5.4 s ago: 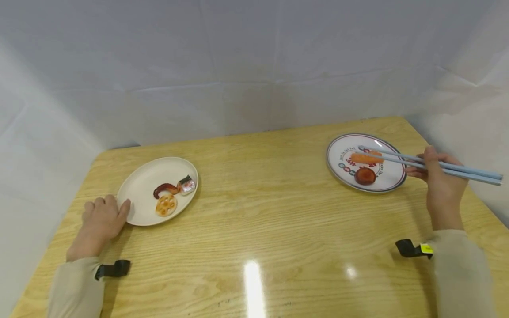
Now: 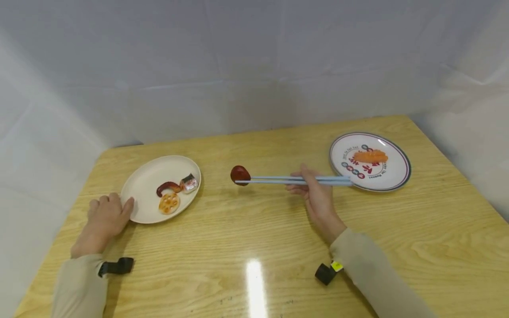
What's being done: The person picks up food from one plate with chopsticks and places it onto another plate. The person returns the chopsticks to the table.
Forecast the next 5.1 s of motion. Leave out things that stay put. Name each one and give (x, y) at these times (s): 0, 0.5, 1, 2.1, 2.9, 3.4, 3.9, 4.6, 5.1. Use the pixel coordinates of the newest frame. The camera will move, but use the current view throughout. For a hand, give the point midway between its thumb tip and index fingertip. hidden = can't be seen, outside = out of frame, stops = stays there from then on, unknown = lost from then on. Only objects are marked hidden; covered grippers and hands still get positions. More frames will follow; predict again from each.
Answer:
light blue chopsticks: (293, 180) (290, 181) (287, 181) (274, 179) (264, 177) (256, 175) (250, 174) (240, 172) (231, 173)
round reddish-brown food piece: (240, 175) (237, 175) (234, 176) (221, 175) (212, 173) (206, 172) (201, 172) (193, 168) (186, 169)
right hand: (291, 169) (287, 169) (284, 169) (271, 169) (261, 167) (254, 165) (247, 164) (238, 162) (230, 164)

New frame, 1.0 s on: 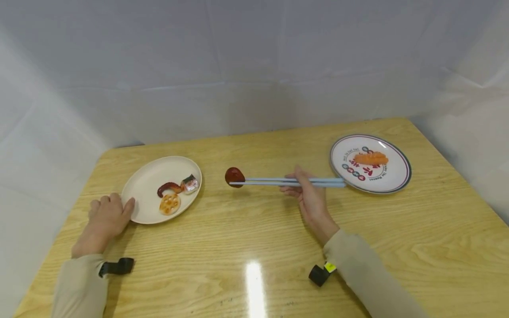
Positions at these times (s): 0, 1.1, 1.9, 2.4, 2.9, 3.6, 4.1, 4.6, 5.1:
light blue chopsticks: (288, 182) (275, 180) (265, 178) (257, 176) (251, 175) (241, 173) (232, 174) (227, 176) (221, 176)
round reddish-brown food piece: (235, 177) (222, 176) (213, 174) (207, 173) (202, 172) (194, 169) (187, 170) (184, 171) (182, 172)
right hand: (285, 171) (272, 170) (262, 168) (255, 166) (248, 165) (239, 163) (231, 165) (227, 167) (219, 167)

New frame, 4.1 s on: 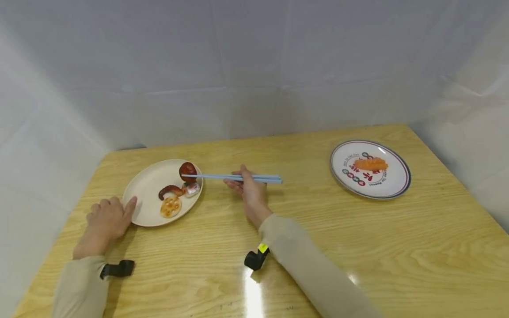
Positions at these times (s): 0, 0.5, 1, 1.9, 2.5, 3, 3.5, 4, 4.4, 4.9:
light blue chopsticks: (233, 178) (227, 179) (222, 179) (221, 178) (227, 176) (245, 175) (267, 172) (296, 163) (314, 164) (337, 165)
round reddish-brown food piece: (188, 172) (185, 174) (183, 174) (178, 176) stops
right hand: (232, 168) (228, 170) (221, 170) (217, 169) (224, 167) (239, 166) (261, 163) (288, 155) (305, 154) (327, 154)

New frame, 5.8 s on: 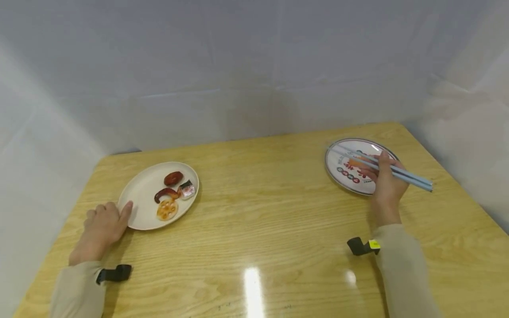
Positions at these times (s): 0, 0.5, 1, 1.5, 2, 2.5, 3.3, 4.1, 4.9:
light blue chopsticks: (382, 167) (390, 171) (405, 172) (416, 173) (420, 175) (417, 171) (417, 166) (423, 177) (423, 177)
right hand: (370, 154) (380, 159) (393, 158) (403, 160) (405, 159) (405, 156) (404, 152) (402, 165) (407, 167)

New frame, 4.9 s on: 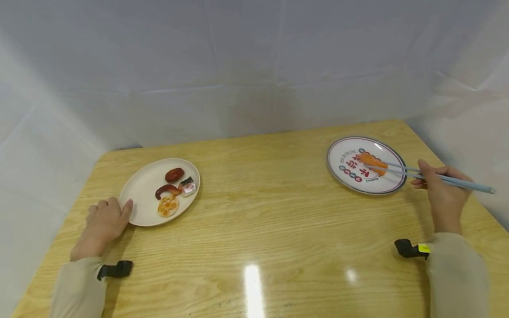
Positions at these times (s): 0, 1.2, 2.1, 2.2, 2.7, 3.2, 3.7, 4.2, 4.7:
light blue chopsticks: (428, 176) (429, 174) (426, 182) (427, 183) (418, 181) (425, 184) (413, 180) (421, 185) (422, 184)
orange salmon slice: (373, 163) (379, 155) (374, 157) (372, 158) (365, 158) (365, 163) (353, 161) (358, 162) (363, 156)
right hand: (412, 166) (422, 162) (425, 175) (425, 176) (410, 171) (423, 175) (404, 168) (415, 176) (415, 178)

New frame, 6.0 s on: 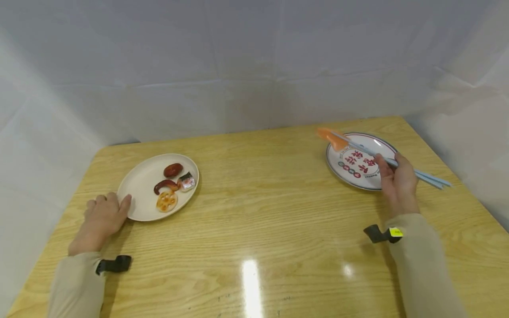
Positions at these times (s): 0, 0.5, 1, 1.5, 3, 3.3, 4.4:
light blue chopsticks: (390, 161) (372, 156) (356, 154) (349, 152) (324, 154) (314, 156) (295, 161)
orange salmon slice: (333, 139) (316, 136) (300, 137) (293, 138) (268, 142) (261, 144) (244, 152)
right hand: (385, 153) (366, 147) (353, 146) (345, 146) (321, 146) (316, 148) (296, 153)

